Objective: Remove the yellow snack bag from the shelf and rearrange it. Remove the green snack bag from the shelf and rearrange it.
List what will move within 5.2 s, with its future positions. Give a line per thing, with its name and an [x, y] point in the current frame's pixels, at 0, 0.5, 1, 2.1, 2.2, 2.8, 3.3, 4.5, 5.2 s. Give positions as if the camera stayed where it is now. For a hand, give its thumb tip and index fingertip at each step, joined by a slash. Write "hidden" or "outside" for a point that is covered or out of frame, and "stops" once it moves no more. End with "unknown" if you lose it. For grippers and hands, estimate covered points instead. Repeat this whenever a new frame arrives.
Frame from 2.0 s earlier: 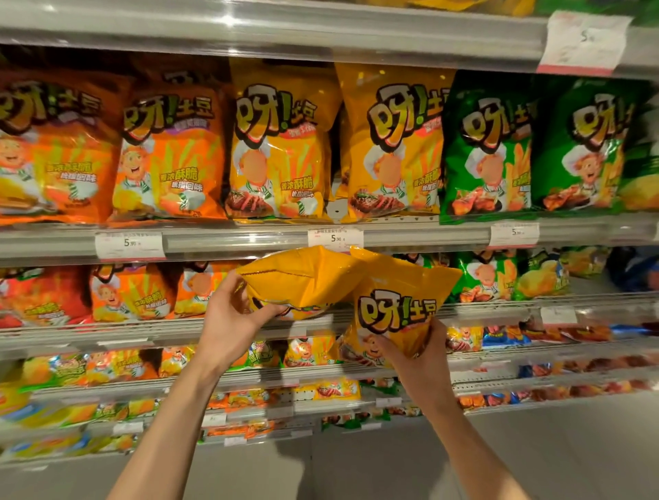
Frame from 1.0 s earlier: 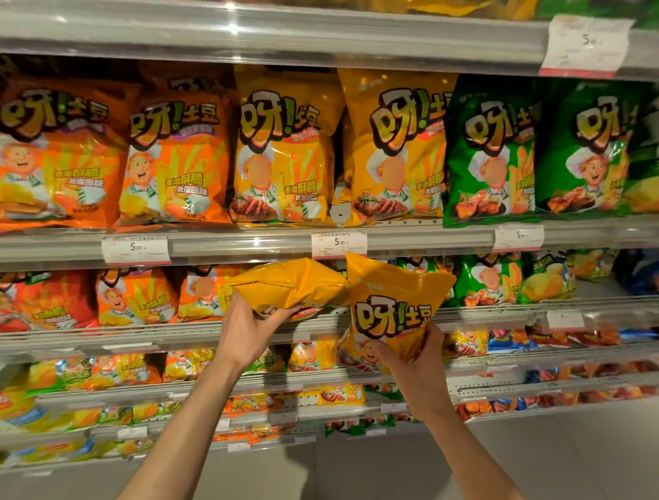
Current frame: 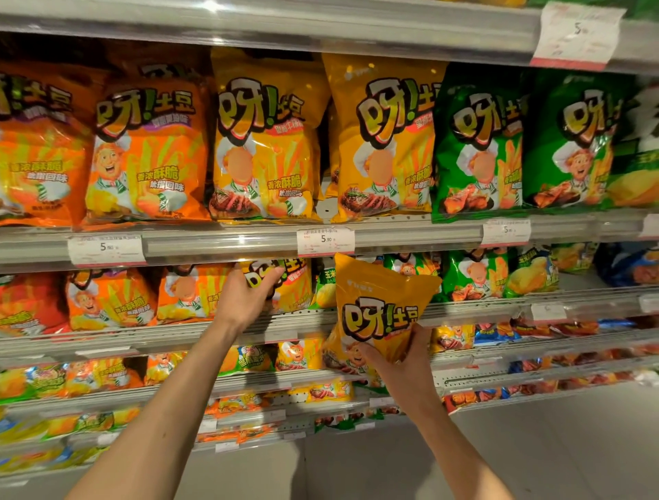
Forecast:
yellow potato snack bag: [379, 314] [371, 311] [321, 315] [282, 309] [284, 309] [353, 301] [362, 290] [356, 281] [350, 283]
green and white corn chip bag: [324, 283] [324, 283] hidden [356, 284] [363, 287] [436, 299] [441, 297] [434, 300] [462, 318]
left hand: [281, 268]/[262, 295] [269, 285]/[244, 287] [321, 334]/[305, 313] [285, 310]/[262, 305] [287, 312]/[266, 306] [356, 286]/[333, 284] [378, 297]/[348, 274] [361, 276]/[336, 273] [365, 315]/[356, 300]
right hand: [360, 347]/[397, 314] [359, 346]/[390, 315] [343, 333]/[340, 315] [363, 264]/[376, 271] [370, 275]/[380, 282] [448, 304]/[449, 300] [449, 300]/[448, 300] [440, 306]/[441, 303] [464, 337]/[471, 329]

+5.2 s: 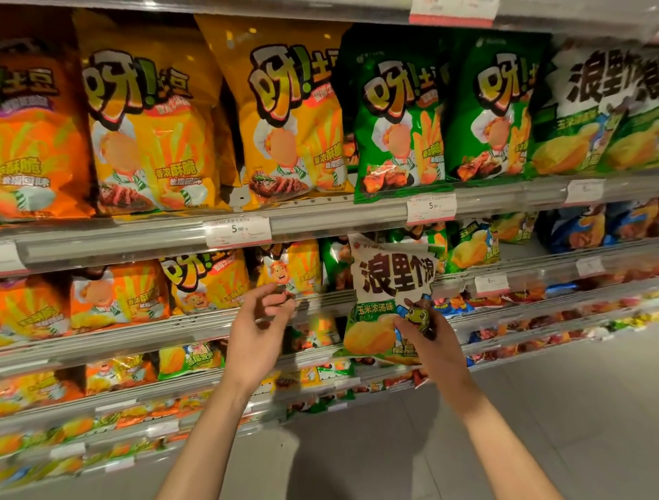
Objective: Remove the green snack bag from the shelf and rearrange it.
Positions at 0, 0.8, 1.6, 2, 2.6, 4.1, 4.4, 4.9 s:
green and white corn chip bag: [391, 299] [559, 271] [593, 241] [580, 236] [563, 233] [536, 235] stops
left hand: [290, 305]/[281, 290] [477, 274]/[469, 263] [535, 239]/[517, 229] [506, 265]/[488, 245] [508, 261]/[490, 242] [501, 253]/[489, 232] stops
right hand: [396, 318]/[407, 308] [568, 298]/[570, 285] [597, 270]/[605, 252] [588, 260]/[595, 238] [571, 256]/[585, 233] [551, 217]/[541, 224] [554, 220]/[548, 226] [567, 240]/[578, 212]

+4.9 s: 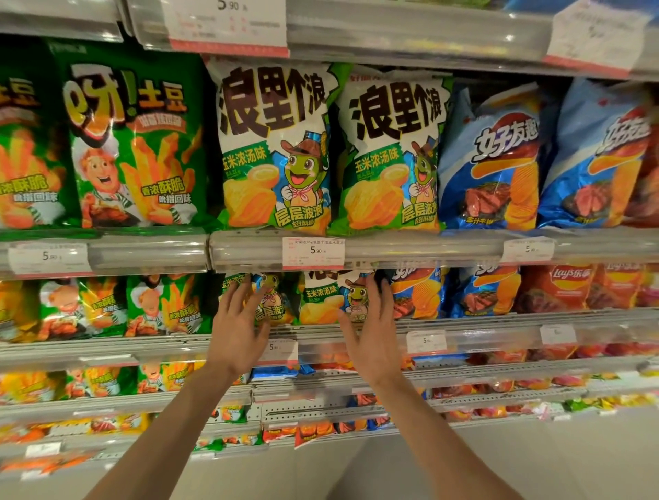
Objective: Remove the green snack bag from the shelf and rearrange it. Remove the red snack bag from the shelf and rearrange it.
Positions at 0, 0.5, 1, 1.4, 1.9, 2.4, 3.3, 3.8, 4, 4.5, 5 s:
red chip bag: hidden hidden hidden [388, 364] [388, 364] [388, 364] [393, 355] [347, 388] [332, 392] [275, 375] [249, 378]
blue chip bag: [280, 371] [280, 371] [280, 371] [280, 371] [280, 371] [280, 371] [280, 371] [280, 371] [280, 371] [280, 371] [293, 354]
left hand: [267, 318]/[263, 283] [270, 315]/[262, 285] [279, 337]/[278, 318] [286, 373]/[286, 361] [304, 376]/[303, 364] [296, 348]/[273, 333] [299, 352]/[280, 334] [332, 376]/[329, 354] [327, 383]/[318, 361] [270, 379]/[254, 355] [240, 381]/[235, 366]
right hand: [339, 310]/[369, 275] [336, 318]/[349, 277] [381, 333]/[385, 322] [402, 377]/[401, 371] [394, 365]/[393, 361] [402, 344]/[413, 343] [406, 338]/[417, 328] [360, 367]/[366, 356] [343, 376]/[347, 363] [344, 348]/[339, 330] [287, 356]/[298, 348]

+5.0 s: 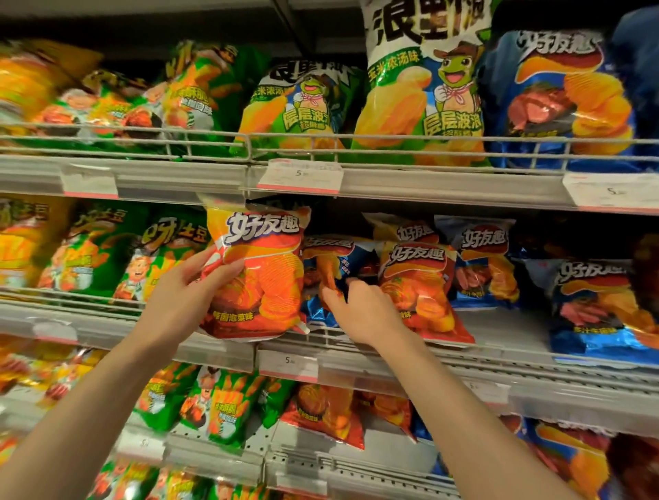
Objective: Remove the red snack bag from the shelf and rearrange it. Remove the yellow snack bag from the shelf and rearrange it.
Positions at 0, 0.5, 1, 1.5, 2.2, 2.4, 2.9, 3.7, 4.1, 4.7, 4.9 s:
red chip bag: [255, 270] [277, 267] [341, 269] [345, 283] [342, 283] stops
blue chip bag: [335, 273] [374, 251] [512, 268] [510, 296] stops
left hand: [239, 259]/[239, 242] [259, 257]/[263, 248] [330, 257]/[320, 244] [359, 278]/[349, 248] [355, 281]/[340, 258] [349, 293]/[340, 280] [313, 368]/[310, 351] [120, 278]/[122, 265] [124, 263]/[128, 250] [140, 269]/[145, 255] [140, 268]/[146, 258]
right hand: [325, 288]/[344, 297] [390, 252]/[398, 244] [559, 275]/[546, 273] [487, 299]/[506, 268] [488, 297]/[506, 274] [499, 309]/[504, 301] [478, 369]/[478, 357] [247, 287]/[254, 280] [251, 281]/[268, 277] [235, 263]/[285, 271] [236, 255]/[289, 258]

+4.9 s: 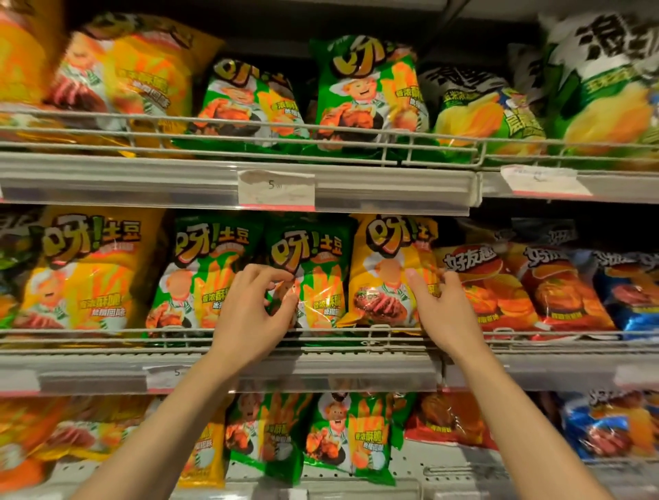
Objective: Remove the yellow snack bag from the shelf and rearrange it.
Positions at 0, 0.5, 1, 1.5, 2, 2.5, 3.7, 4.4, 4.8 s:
yellow potato snack bag: [393, 273] [382, 275] [354, 281] [355, 280] [359, 281] [480, 284] [476, 294] [319, 282] [221, 269]
green potato snack bag: [203, 273] [203, 273] [214, 272] [212, 266] [212, 271] [349, 281] [407, 267] [407, 267] [400, 274]
left hand: [295, 290]/[292, 278] [294, 287]/[293, 277] [199, 279]/[171, 257] [213, 264]/[168, 234] [200, 256]/[162, 229] [355, 265]/[306, 238] [370, 274]/[362, 266] [297, 275]/[286, 253] [196, 260]/[189, 242]
right hand: [410, 267]/[436, 266] [402, 257]/[407, 275] [369, 266]/[391, 277] [371, 266]/[389, 284] [377, 266]/[387, 287] [503, 269]/[505, 287] [493, 288]/[498, 294] [384, 271]/[383, 266] [362, 297]/[377, 278]

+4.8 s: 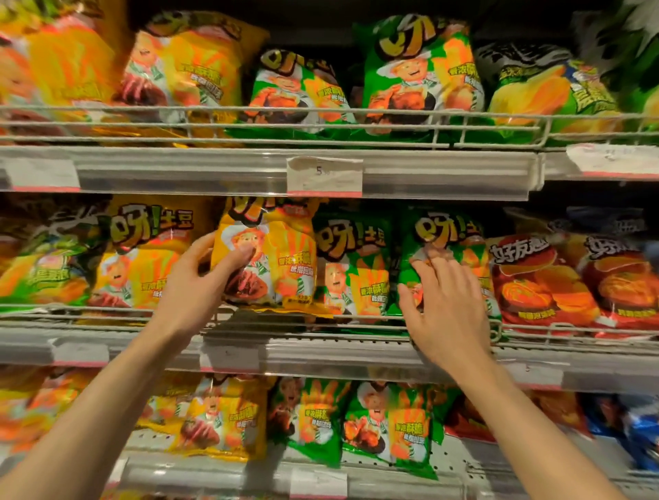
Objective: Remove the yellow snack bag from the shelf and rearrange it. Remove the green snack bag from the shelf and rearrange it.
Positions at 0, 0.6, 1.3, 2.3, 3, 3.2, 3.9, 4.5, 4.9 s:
yellow potato snack bag: [270, 255] [256, 258] [246, 274] stops
left hand: [247, 246]/[238, 229] [244, 266]/[230, 271] [264, 281]/[247, 243] [287, 280]/[265, 242] [234, 263]/[231, 254] [183, 205]/[183, 210] outside outside outside
right hand: [406, 287]/[421, 267] [405, 288]/[420, 269] [338, 284]/[339, 265] [405, 283]/[421, 262] [392, 308]/[394, 294] [390, 258]/[390, 248] outside/[231, 19] outside outside

